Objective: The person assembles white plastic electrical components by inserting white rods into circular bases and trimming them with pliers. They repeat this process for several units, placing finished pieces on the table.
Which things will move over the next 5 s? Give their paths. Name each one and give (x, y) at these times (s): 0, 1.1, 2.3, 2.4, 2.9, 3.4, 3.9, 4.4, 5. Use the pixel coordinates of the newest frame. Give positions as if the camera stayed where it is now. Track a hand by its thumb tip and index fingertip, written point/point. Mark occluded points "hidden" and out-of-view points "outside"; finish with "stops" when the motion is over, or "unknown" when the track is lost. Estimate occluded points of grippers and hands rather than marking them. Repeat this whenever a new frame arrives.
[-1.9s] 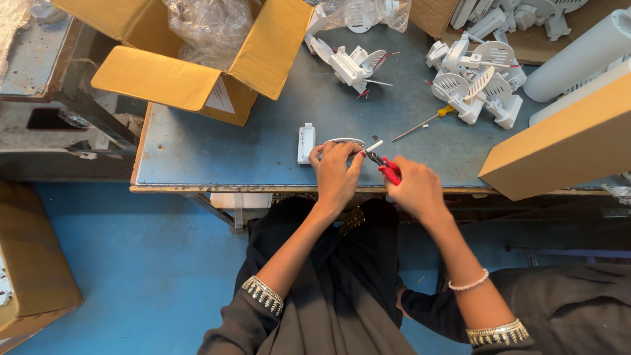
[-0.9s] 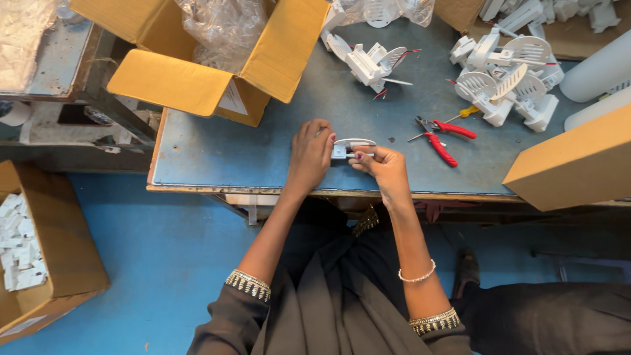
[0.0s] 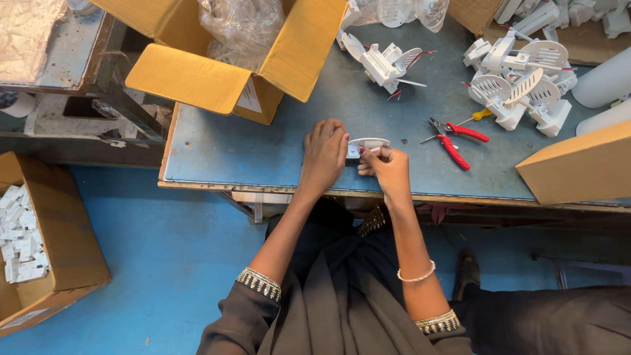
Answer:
white plastic component with slotted disc: (357, 150) (355, 145) (466, 55) stops
white plastic component with slotted disc: (384, 73) (384, 73) (390, 68) (388, 65) (366, 90) (372, 83) stops
left hand: (347, 137)/(345, 135) (345, 136)/(341, 125) (332, 127)/(331, 119) (333, 129)/(331, 121) (242, 50)/(246, 47) (255, 55)/(253, 60) (254, 56)/(252, 59) (253, 54)/(251, 55) (238, 51)/(235, 50)
right hand: (363, 148)/(362, 154) (379, 142)/(375, 146) (416, 75)/(413, 71) (416, 68)/(414, 65) (383, 114)/(382, 96) (390, 111)/(395, 94) (396, 109)/(397, 98) stops

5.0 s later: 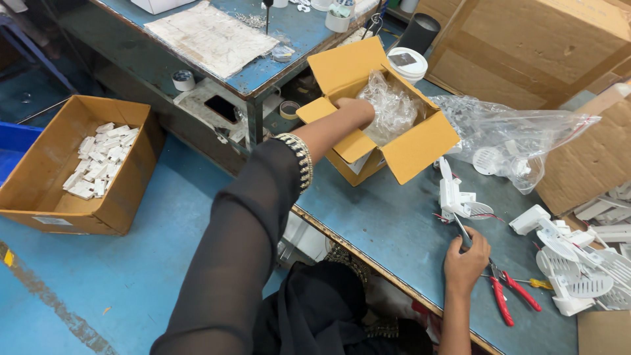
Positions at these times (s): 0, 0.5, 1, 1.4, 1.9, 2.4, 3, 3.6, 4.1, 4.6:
white plastic component with slotted disc: (452, 202) (452, 202) (452, 202) (452, 202) (452, 202) (452, 202) (452, 202) (448, 207) (474, 218) (381, 316)
bunch of white rods: hidden (350, 111) (354, 109) (355, 108) (380, 77) (435, 205) (422, 190) (396, 193) stops
white rod: hidden hidden hidden hidden hidden hidden hidden (467, 265) (489, 221) (492, 297)
left hand: (356, 129)/(352, 127) (349, 105)/(347, 109) (352, 111)/(341, 105) (350, 100)/(348, 104) (379, 65)/(366, 67) (410, 204)/(416, 197) (401, 196)/(397, 189) (450, 229)/(441, 218) (467, 209)/(475, 209) (415, 289)/(420, 295)
right hand: (459, 237)/(463, 229) (458, 239)/(463, 229) (458, 241)/(463, 231) (459, 242)/(463, 231) (460, 242)/(463, 230) (459, 243)/(463, 231) (467, 245)/(475, 237) (471, 262)/(462, 262) (495, 216)/(482, 216) (481, 306)/(480, 293)

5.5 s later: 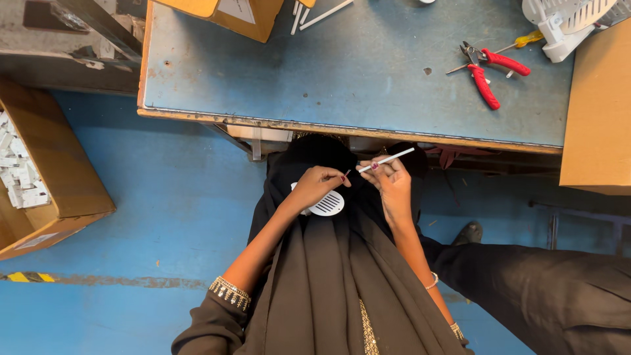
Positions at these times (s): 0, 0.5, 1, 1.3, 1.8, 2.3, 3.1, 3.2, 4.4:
white plastic component with slotted disc: (323, 201) (321, 202) (322, 203) (322, 203) (322, 203) (322, 203) (326, 205) (324, 205) (326, 183)
white rod: (386, 160) (375, 158) (372, 160) (375, 166) (376, 170) (377, 172) (362, 178) (361, 181) (348, 179)
left hand: (342, 180)/(347, 183) (341, 184)/(345, 188) (343, 185)/(347, 189) (342, 185)/(347, 188) (342, 185)/(347, 188) (345, 185)/(348, 189) (336, 190)/(346, 173) (331, 194)/(343, 171) (334, 196)/(316, 157)
right hand: (375, 162)/(372, 161) (363, 164)/(362, 156) (361, 165)/(358, 158) (365, 169)/(363, 167) (370, 169)/(365, 169) (368, 169)/(364, 170) (352, 183)/(347, 182) (348, 191)/(344, 186) (336, 187)/(334, 185)

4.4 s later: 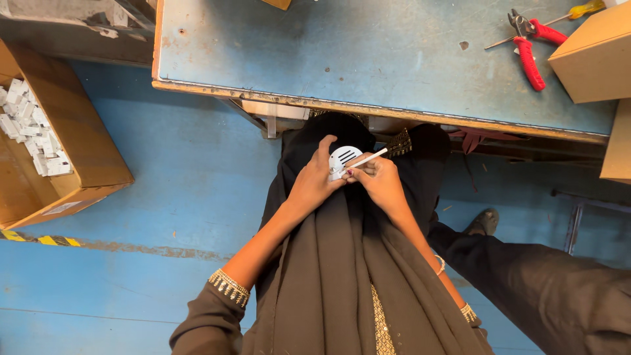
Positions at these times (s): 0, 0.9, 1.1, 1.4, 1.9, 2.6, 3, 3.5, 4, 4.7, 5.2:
white plastic component with slotted disc: (342, 164) (344, 165) (345, 164) (348, 163) (346, 163) (347, 164) (341, 156) (454, 74) outside outside outside
white rod: (365, 161) (363, 160) (359, 162) (363, 160) (364, 160) (361, 164) (360, 169) (471, 88) outside hidden hidden
left hand: (350, 178)/(333, 137) (353, 185)/(337, 142) (355, 186)/(339, 142) (357, 185)/(342, 142) (358, 184)/(341, 141) (356, 183)/(342, 143) (357, 170)/(333, 134) (455, 106)/(434, 39) (400, 36)/(398, 22) (402, 32)/(403, 25) (391, 28)/(390, 14)
right hand: (352, 168)/(350, 166) (347, 173)/(348, 178) (344, 173)/(345, 174) (354, 168)/(352, 171) (359, 168)/(354, 166) (352, 170)/(353, 176) (367, 163)/(366, 162) (433, 106)/(456, 85) outside outside outside

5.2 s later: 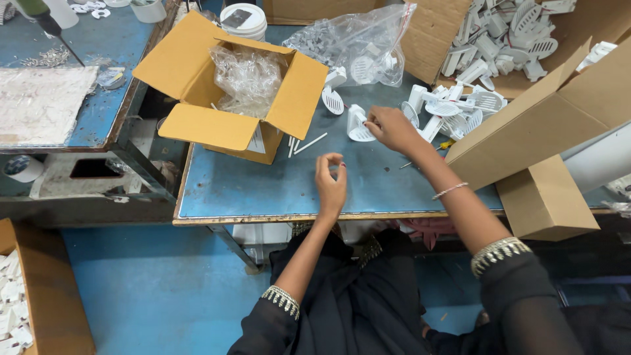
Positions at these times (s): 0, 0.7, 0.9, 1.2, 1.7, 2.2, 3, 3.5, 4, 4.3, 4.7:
white plastic component with slotted disc: (360, 124) (352, 243) (340, 242) (313, 260) (311, 279) (323, 274) (331, 279) (333, 279) (335, 279) (331, 274) (331, 282)
white rod: (311, 143) (311, 143) (311, 143) (311, 143) (329, 139) (360, 231) (362, 234) (362, 234) (356, 242) (361, 248) (352, 256)
left hand: (343, 163)/(340, 156) (339, 218)/(354, 222) (330, 221)/(340, 228) (317, 238)/(324, 243) (319, 257)/(326, 260) (332, 264)/(338, 271) (341, 271)/(345, 274) (342, 272)/(347, 275) (343, 276)/(344, 277) (346, 286)/(345, 272) (351, 303)/(344, 268)
right hand: (363, 125)/(370, 121) (344, 210)/(345, 206) (333, 211)/(334, 209) (327, 143)/(321, 134) (350, 155)/(350, 152) (355, 247)/(355, 243) (355, 249)/(356, 249) (355, 252)/(356, 252) (352, 262)/(350, 257) (354, 267)/(353, 261) (349, 281)/(348, 275)

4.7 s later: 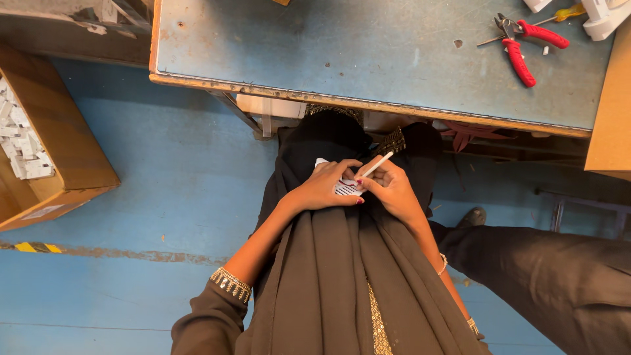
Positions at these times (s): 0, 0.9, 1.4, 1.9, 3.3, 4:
white rod: (376, 166) (359, 188) (361, 187) (361, 179) (353, 188) (357, 190)
left hand: (359, 202)/(359, 164) (352, 210)/(356, 171) (355, 214)/(358, 167) (355, 210)/(356, 163) (361, 214)/(361, 168) (364, 215)/(363, 168)
right hand: (361, 180)/(362, 174) (342, 191)/(347, 187) (349, 193)/(349, 182) (345, 185)/(347, 180) (351, 192)/(352, 190) (357, 194)/(355, 193)

